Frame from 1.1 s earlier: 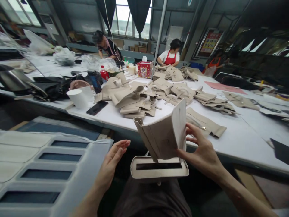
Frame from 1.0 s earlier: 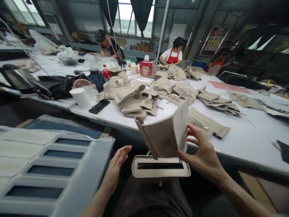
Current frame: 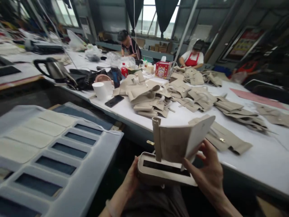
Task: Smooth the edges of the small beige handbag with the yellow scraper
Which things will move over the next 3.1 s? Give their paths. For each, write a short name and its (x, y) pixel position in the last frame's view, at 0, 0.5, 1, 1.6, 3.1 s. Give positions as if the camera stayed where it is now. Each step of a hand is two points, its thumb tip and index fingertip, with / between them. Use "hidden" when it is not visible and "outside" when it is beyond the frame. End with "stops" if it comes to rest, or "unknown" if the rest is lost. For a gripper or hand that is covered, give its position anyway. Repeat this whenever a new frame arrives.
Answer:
small beige handbag: (165, 173) (160, 174) (156, 176) (157, 172) (165, 178)
beige bag insert with white base: (182, 142) (169, 149) (163, 161) (156, 164) (173, 166)
right hand: (184, 157)/(202, 139) (181, 161)/(193, 142) (180, 173)/(174, 151) (172, 172)/(164, 159) (151, 168)/(147, 158)

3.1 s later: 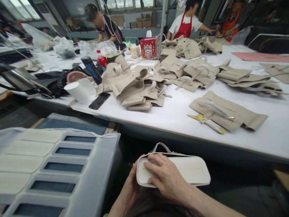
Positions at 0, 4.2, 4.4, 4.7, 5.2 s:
small beige handbag: (172, 172) (201, 164) (203, 175) (177, 177) (175, 171)
beige bag insert with white base: (177, 170) hidden hidden (182, 180) (179, 173)
right hand: (150, 179)/(144, 168) (208, 160)/(198, 163) (208, 171)/(200, 166) (214, 173)/(206, 174) (211, 167)/(205, 173)

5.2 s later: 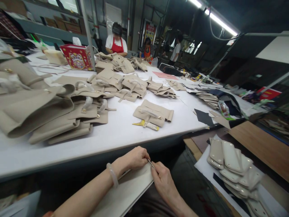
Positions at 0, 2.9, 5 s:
small beige handbag: (126, 193) (122, 193) (122, 203)
beige bag insert with white base: (131, 192) (138, 183) (121, 208)
left hand: (145, 161)/(151, 165) (131, 182)/(139, 166) (89, 192)/(89, 202)
right hand: (152, 166)/(150, 174) (119, 159)/(127, 166) outside

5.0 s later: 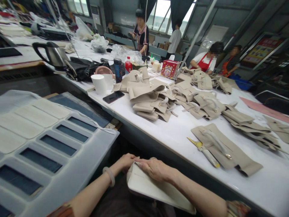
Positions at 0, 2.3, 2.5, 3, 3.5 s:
beige bag insert with white base: (156, 190) (151, 184) (157, 189) (160, 189) (166, 190)
left hand: (142, 156)/(137, 162) (184, 201)/(181, 207) (185, 202)/(181, 207) (175, 203)/(173, 210) (158, 199)/(155, 202)
right hand: (140, 164)/(136, 163) (196, 209)/(187, 212) outside outside/(184, 210) outside/(166, 202)

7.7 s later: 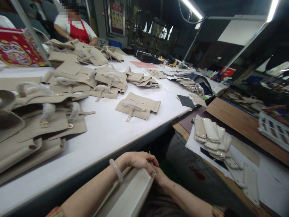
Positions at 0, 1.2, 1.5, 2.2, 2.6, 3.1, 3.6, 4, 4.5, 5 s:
small beige handbag: (129, 194) (132, 186) (131, 185) (129, 195) (135, 198) (135, 187) (135, 192) (137, 190) (140, 185) (142, 181)
beige bag insert with white base: (135, 196) (137, 188) (135, 187) (132, 199) (139, 199) (138, 188) (138, 192) (141, 189) (144, 186) (145, 182)
yellow scraper: hidden (165, 183) (163, 182) (150, 191) (174, 182) (142, 153) (140, 156) (165, 158) (153, 155) (152, 156)
left hand: (154, 180)/(159, 170) (154, 171)/(159, 155) (153, 171)/(157, 151) (154, 165)/(154, 146) (147, 162)/(149, 162) (145, 159)/(149, 161) (147, 160)/(148, 165) (147, 162)/(143, 154) (146, 163)/(133, 146) (148, 160)/(146, 152)
right hand: (151, 169)/(152, 169) (159, 175)/(163, 185) (157, 174)/(160, 183) (149, 175)/(144, 188) (167, 171)/(160, 183) (138, 158)/(139, 164) (140, 159)/(142, 164) (167, 161)/(168, 163) (146, 150)/(153, 146) (142, 153)/(147, 148)

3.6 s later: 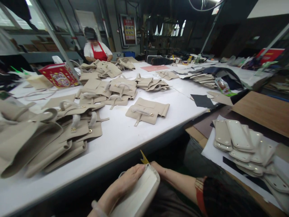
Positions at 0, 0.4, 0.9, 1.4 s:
small beige handbag: (136, 194) (137, 193) (141, 189) (141, 186)
beige bag insert with white base: (140, 195) (141, 193) (144, 190) (144, 186)
yellow scraper: (145, 160) (168, 166) (156, 161) (155, 162)
left hand: (147, 165)/(150, 170) (147, 167)/(146, 158) (147, 168)/(138, 150) (148, 165)/(148, 157)
right hand: (145, 163)/(148, 168) (168, 169)/(171, 171) (148, 155)/(156, 152) (144, 158)/(151, 153)

